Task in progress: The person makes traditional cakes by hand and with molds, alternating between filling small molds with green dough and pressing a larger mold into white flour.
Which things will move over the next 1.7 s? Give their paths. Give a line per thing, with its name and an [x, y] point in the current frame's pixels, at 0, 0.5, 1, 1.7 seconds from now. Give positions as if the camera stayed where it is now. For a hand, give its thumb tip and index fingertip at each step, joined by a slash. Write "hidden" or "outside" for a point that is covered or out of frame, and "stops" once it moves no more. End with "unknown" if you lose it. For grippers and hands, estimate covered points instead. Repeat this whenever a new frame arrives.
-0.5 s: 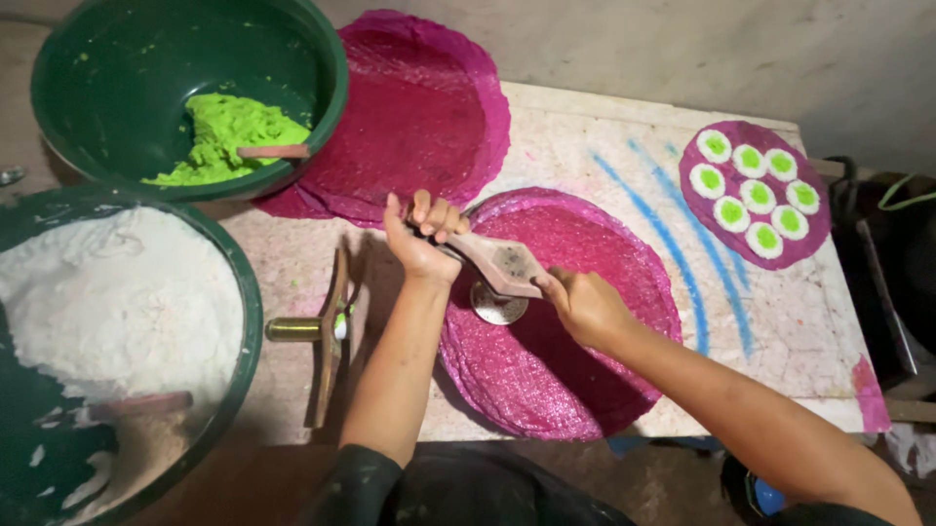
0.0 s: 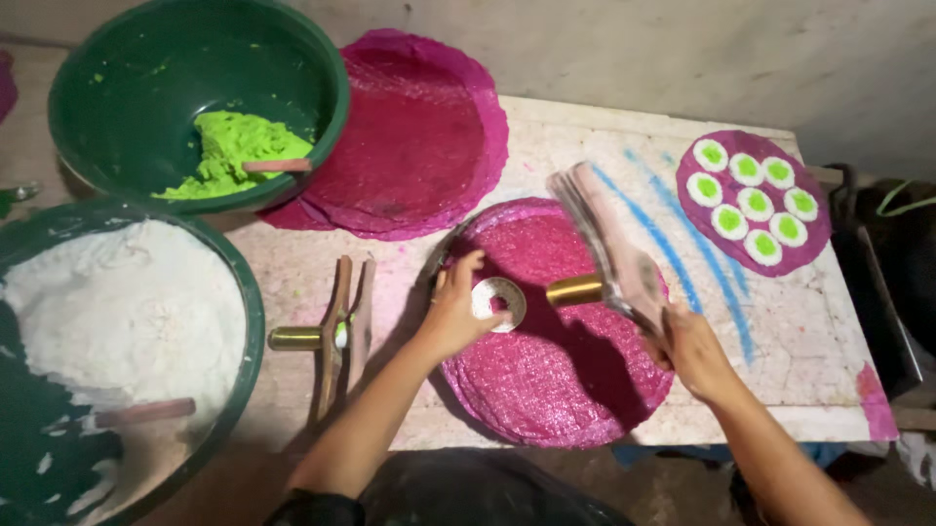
wooden dough press with brass cylinder: [619, 278] [700, 342] [632, 421] [472, 491]
thin pale ring mold: [499, 304] [520, 272] [536, 261] [536, 261]
left hand: [507, 313]/[479, 255] [521, 306]/[506, 233] [625, 491]/[681, 438] [396, 454]/[400, 449]
right hand: [680, 305]/[650, 343] [735, 392]/[672, 394] [680, 489]/[702, 428] outside/[642, 492]

